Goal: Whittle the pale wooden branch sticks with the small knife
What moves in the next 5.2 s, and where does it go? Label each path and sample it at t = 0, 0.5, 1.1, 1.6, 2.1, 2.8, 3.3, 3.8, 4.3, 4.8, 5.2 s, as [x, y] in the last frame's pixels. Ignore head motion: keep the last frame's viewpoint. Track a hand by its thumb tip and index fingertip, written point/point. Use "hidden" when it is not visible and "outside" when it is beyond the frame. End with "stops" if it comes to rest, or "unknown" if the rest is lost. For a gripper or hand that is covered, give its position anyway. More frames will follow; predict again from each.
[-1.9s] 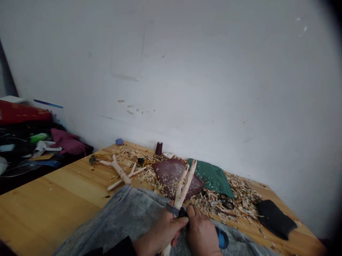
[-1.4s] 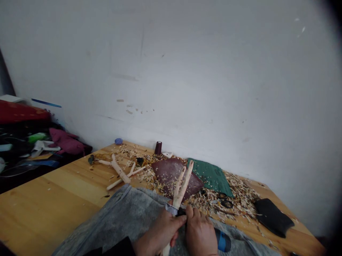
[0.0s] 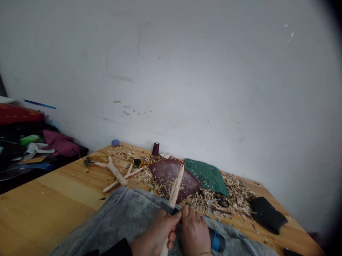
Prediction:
small knife with blue and black handle: [190, 221] [188, 217] [188, 218] [187, 218] [191, 220] [191, 220] [189, 215] [189, 213] [187, 218] [189, 219] [190, 219]
left hand: [184, 207]/[175, 224] [186, 213]/[179, 219] [186, 213]/[178, 220] [187, 218]/[183, 220] [186, 214]/[181, 221] [187, 213]/[178, 224] unknown
right hand: [190, 215]/[184, 215] [191, 216]/[184, 215] [190, 216]/[184, 216] [190, 219]/[184, 217] [193, 217]/[186, 216] [192, 216]/[186, 215] [190, 212]/[185, 207] [194, 217]/[186, 210] [193, 217]/[186, 217] [193, 216]/[186, 216] [191, 216]/[185, 213]

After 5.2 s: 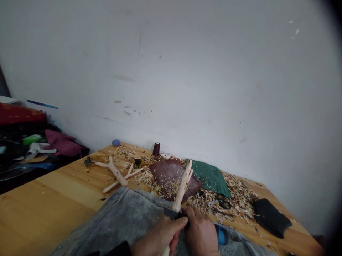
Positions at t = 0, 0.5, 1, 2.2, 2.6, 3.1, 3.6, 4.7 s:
small knife with blue and black handle: [191, 221] [191, 219] [190, 219] [194, 212] [190, 218] [190, 219] [191, 220] [193, 218]
left hand: [187, 212]/[176, 239] [188, 213]/[182, 216] [188, 221]/[185, 213] [185, 214]/[177, 213] [187, 222]/[181, 228] [188, 217]/[182, 221] [189, 217]/[179, 232] [185, 208]/[180, 220]
right hand: [192, 218]/[185, 215] [193, 217]/[186, 216] [192, 221]/[185, 219] [200, 216]/[194, 209] [192, 220]/[187, 217] [192, 219]/[186, 218] [195, 219]/[188, 216] [194, 213]/[189, 212]

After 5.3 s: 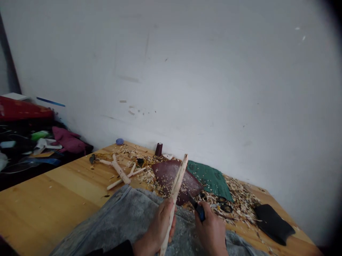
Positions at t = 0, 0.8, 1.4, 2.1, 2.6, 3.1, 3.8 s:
pale forked wooden stick: [173, 201] [177, 204] [178, 209] [178, 209] [175, 208] [178, 207] hidden
small knife with blue and black handle: [200, 211] [195, 214] [197, 215] [197, 215] [195, 215] [196, 216] [192, 222]
left hand: [172, 197]/[175, 212] [182, 208]/[181, 214] [177, 207]/[182, 222] [180, 211]/[181, 213] [178, 201]/[178, 216] [183, 209]/[181, 213] unknown
right hand: [199, 211]/[197, 207] [190, 212]/[188, 206] [188, 209]/[191, 204] [192, 211]/[191, 207] [192, 213]/[189, 208] [193, 213]/[190, 209] [195, 223]/[190, 222]

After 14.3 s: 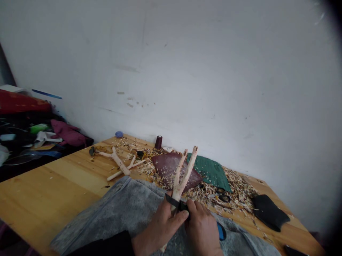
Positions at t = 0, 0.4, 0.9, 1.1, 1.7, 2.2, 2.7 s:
small knife with blue and black handle: [190, 211] [191, 212] [192, 214] [192, 214] [192, 214] [192, 204] [198, 202]
left hand: [186, 212]/[185, 198] [184, 210]/[186, 205] [186, 209]/[180, 223] [185, 208]/[177, 226] [187, 205]/[174, 227] [185, 206]/[183, 202] [177, 198]/[179, 203]
right hand: [192, 212]/[186, 212] [194, 211]/[188, 210] [194, 210]/[188, 210] [194, 210]/[188, 209] [193, 209]/[187, 207] [194, 202]/[191, 195] [193, 198]/[191, 192]

